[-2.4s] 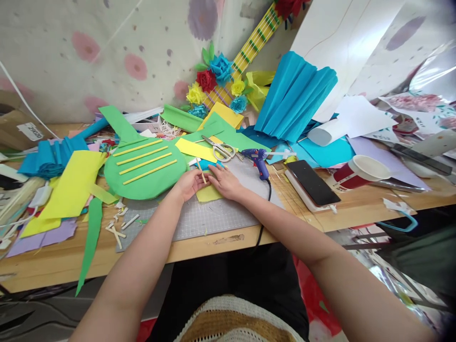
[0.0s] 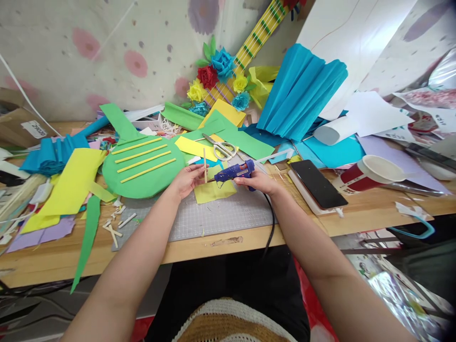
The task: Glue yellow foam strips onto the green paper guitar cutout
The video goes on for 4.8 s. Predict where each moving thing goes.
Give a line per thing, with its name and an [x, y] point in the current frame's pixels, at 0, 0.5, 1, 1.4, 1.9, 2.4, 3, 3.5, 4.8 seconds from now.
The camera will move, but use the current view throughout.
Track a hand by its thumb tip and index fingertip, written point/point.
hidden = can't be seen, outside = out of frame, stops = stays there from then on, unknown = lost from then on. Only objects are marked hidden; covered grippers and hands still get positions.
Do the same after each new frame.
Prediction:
blue hot glue gun: [237, 172] [237, 172] [237, 170] [238, 169] [240, 167] [242, 164] [246, 160] [246, 159] [245, 163]
thin wooden stick: [205, 166] [207, 168] [207, 169] [209, 171] [209, 172] [211, 175] stops
left hand: [206, 168]/[208, 167] [208, 169]/[210, 168] [209, 170]/[211, 170] [210, 171]/[212, 171] [211, 172]/[213, 172] [212, 175]/[213, 176] stops
right hand: [233, 180]/[236, 182] [234, 179]/[239, 182] [234, 178]/[241, 181] [235, 176]/[242, 181] [236, 174]/[243, 179] [237, 171]/[245, 177] [240, 167]/[249, 174] [241, 165]/[251, 172] [239, 172]/[249, 178]

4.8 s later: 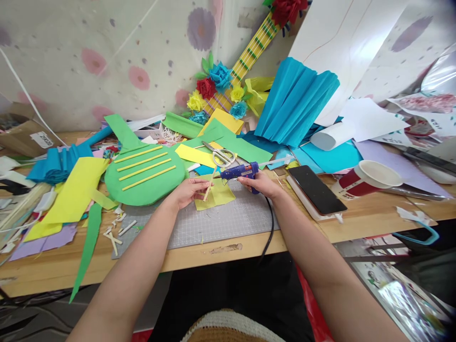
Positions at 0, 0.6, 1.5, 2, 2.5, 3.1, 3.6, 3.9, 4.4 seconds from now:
blue hot glue gun: [241, 171] [261, 164] [263, 169] stops
thin wooden stick: [210, 184] [204, 173] [214, 186] [217, 193] [213, 198] [212, 193] [210, 202] [210, 204] [210, 205]
left hand: [212, 185]/[212, 186] [206, 175]/[207, 176] [211, 195]/[210, 190] [210, 199]/[204, 189] [213, 195]/[205, 186] [207, 199]/[208, 191] [196, 200]/[204, 191] stops
right hand: [237, 178]/[247, 184] [256, 169]/[260, 171] [232, 179]/[235, 181] [220, 188]/[222, 189] [221, 194]/[223, 193] [221, 193]/[224, 193] [222, 200]/[225, 201] stops

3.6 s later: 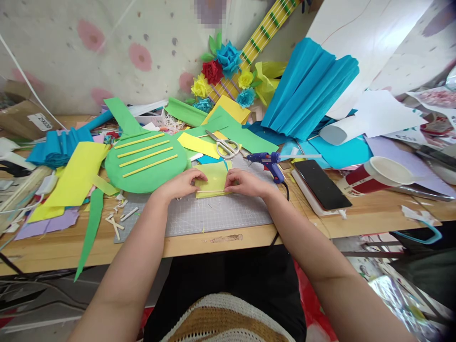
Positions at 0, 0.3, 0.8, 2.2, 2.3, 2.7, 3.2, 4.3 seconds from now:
left hand: [198, 190]/[206, 181] [198, 190]/[206, 182] [199, 190]/[206, 183] [205, 195]/[205, 184] stops
right hand: [224, 191]/[227, 192] [224, 193]/[227, 193] [224, 194]/[226, 195] [231, 190]/[233, 190] [233, 189]/[235, 189] [234, 192]/[236, 191] [233, 192]/[238, 192] [230, 182]/[232, 179]

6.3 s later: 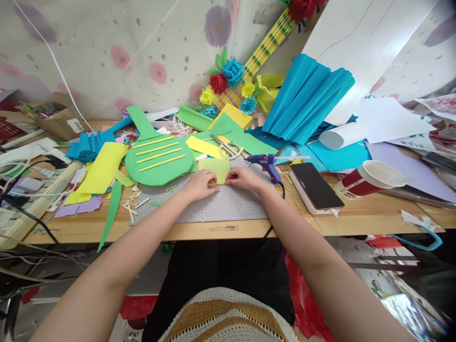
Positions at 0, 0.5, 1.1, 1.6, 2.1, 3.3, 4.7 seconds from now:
left hand: [218, 190]/[215, 184] [216, 183]/[216, 185] [219, 184]/[216, 185] [220, 183]/[218, 183] [221, 183]/[220, 183] [213, 186]/[210, 182] [204, 185]/[205, 184]
right hand: [227, 182]/[227, 183] [226, 183]/[226, 182] [224, 181]/[224, 182] [224, 182]/[224, 179] [232, 179]/[229, 176] [226, 182]/[225, 180] [213, 183]/[217, 179]

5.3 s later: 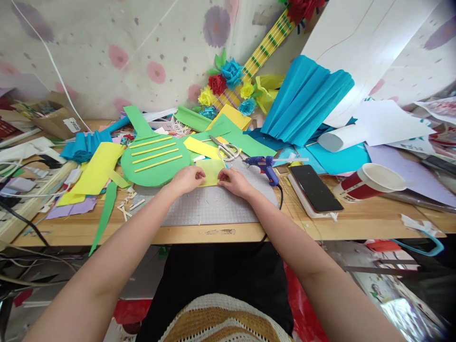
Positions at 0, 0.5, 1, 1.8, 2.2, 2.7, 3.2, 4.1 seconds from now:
left hand: [203, 181]/[205, 180] [215, 184]/[215, 186] [215, 184]/[216, 188] [214, 184]/[216, 184] [210, 183]/[214, 174] [207, 184]/[210, 178] [206, 181]/[210, 172] [209, 182]/[215, 176]

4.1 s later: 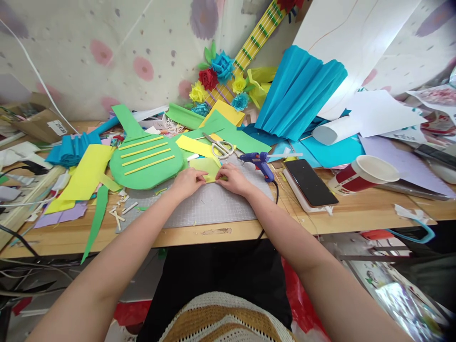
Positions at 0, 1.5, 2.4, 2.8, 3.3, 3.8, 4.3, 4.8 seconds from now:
small yellow paper square: [206, 169] [205, 163] [200, 156] [202, 158] [199, 157] [202, 152] stops
left hand: [203, 182]/[209, 175] [199, 164]/[198, 167] [193, 161]/[195, 162] [194, 162]/[195, 164] [195, 162]/[196, 164] [193, 160]/[195, 161] stops
right hand: [217, 181]/[217, 181] [255, 170]/[266, 170] [250, 164]/[253, 166] [249, 170]/[261, 169] [211, 185]/[204, 180] [203, 173]/[208, 169] [205, 177]/[209, 169] [200, 173]/[202, 171]

